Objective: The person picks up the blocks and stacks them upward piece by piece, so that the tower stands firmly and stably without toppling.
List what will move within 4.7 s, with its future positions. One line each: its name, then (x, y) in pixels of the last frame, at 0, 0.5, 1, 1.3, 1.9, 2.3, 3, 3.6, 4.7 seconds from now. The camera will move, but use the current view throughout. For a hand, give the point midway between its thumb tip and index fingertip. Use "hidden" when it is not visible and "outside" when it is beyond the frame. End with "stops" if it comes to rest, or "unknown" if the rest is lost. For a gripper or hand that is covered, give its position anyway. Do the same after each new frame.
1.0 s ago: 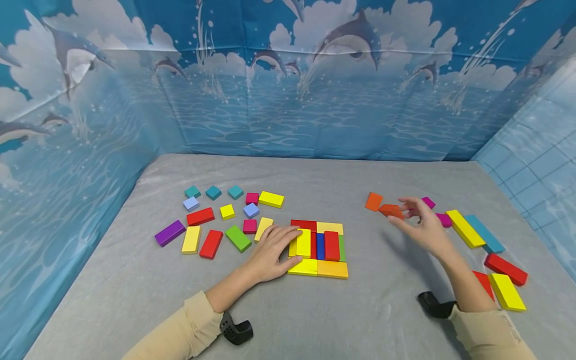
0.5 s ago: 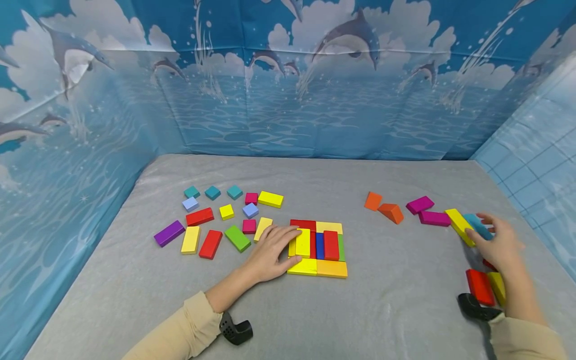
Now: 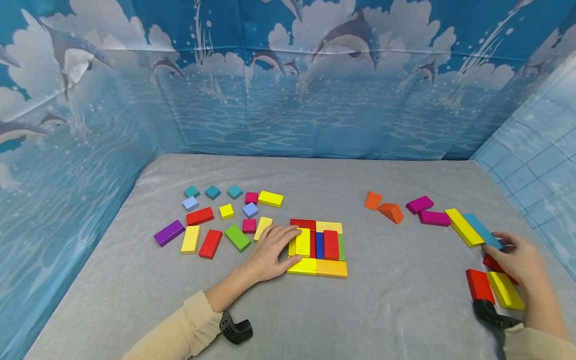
long blue block: (483, 232) (480, 220) (366, 215) (330, 230) (318, 233) stops
long yellow block: (464, 227) (464, 227) (464, 227) (464, 227) (464, 227) (464, 227) (464, 227) (464, 227) (469, 214)
right hand: (499, 241) (498, 229) (388, 222) (350, 233) (338, 235) (337, 235) (335, 241) (412, 205) (479, 221)

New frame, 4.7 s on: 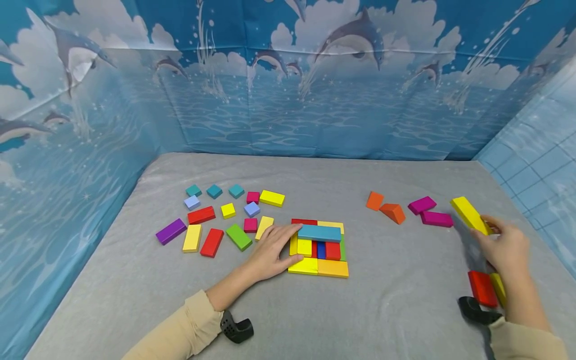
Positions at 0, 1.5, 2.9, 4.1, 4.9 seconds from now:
long yellow block: (472, 216) (321, 246) stops
magenta rectangular block: (422, 205) (422, 205) (422, 205) (422, 198) (317, 235)
right hand: (482, 223) (338, 250) (361, 220) (431, 198) (328, 238)

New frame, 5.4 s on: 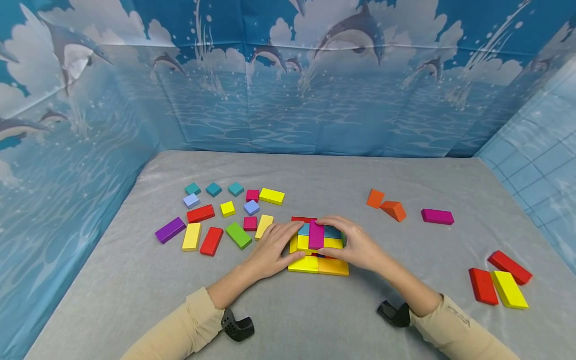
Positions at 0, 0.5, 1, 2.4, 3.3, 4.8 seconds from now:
magenta rectangular block: (438, 217) (438, 217) (438, 217) (418, 198) (329, 236) (326, 237)
left hand: (313, 239) (315, 236) (325, 237) stops
right hand: (326, 238) (331, 234) (416, 199) (424, 199) (337, 241) (528, 259)

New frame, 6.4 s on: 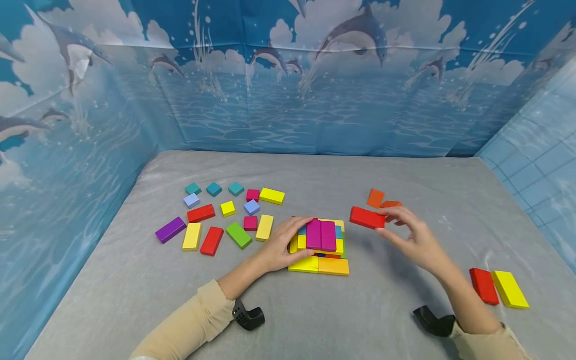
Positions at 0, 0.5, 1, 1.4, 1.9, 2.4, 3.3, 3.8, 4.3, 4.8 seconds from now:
red rectangular block: (368, 219) (323, 221) (320, 223) stops
yellow rectangular block: (510, 290) (510, 290) (510, 290) (510, 290) (510, 290) (508, 291) (475, 254) (352, 237) (323, 242) (321, 241)
right hand: (387, 223) (342, 223) (338, 224) (374, 220) (486, 250) (520, 287) (485, 256) (365, 241) (336, 248) (332, 245)

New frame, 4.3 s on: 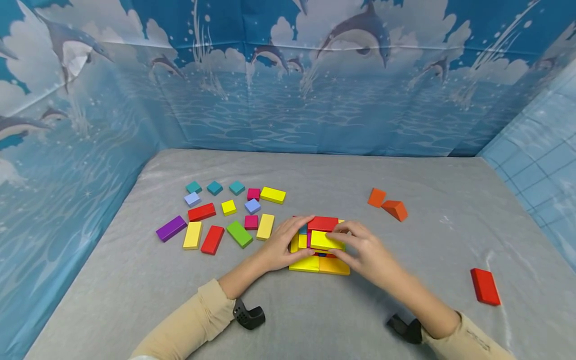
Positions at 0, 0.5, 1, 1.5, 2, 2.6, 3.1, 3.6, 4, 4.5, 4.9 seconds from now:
red rectangular block: (485, 286) (485, 286) (485, 286) (485, 286) (484, 286) (483, 285) (458, 263) (354, 223) (324, 223) stops
right hand: (339, 246) (335, 243) (338, 237) (343, 237) (445, 243) (490, 286) (464, 264) (366, 229) (337, 226) (335, 224) (338, 219)

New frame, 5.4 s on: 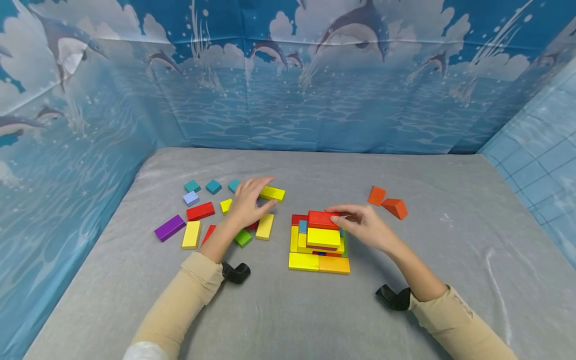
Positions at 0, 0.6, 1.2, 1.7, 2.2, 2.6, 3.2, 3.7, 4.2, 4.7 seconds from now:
yellow rectangular block: (273, 193) (273, 194) (301, 218) (323, 236) stops
pale yellow rectangular block: (265, 226) (265, 226) (265, 226) (265, 226) (265, 226) (265, 226) (265, 226) (270, 224) (277, 221) (307, 207)
left hand: (285, 189) (280, 194) (307, 220) (328, 239) (330, 238) (331, 238) (287, 214) (281, 228) (282, 223) (307, 211)

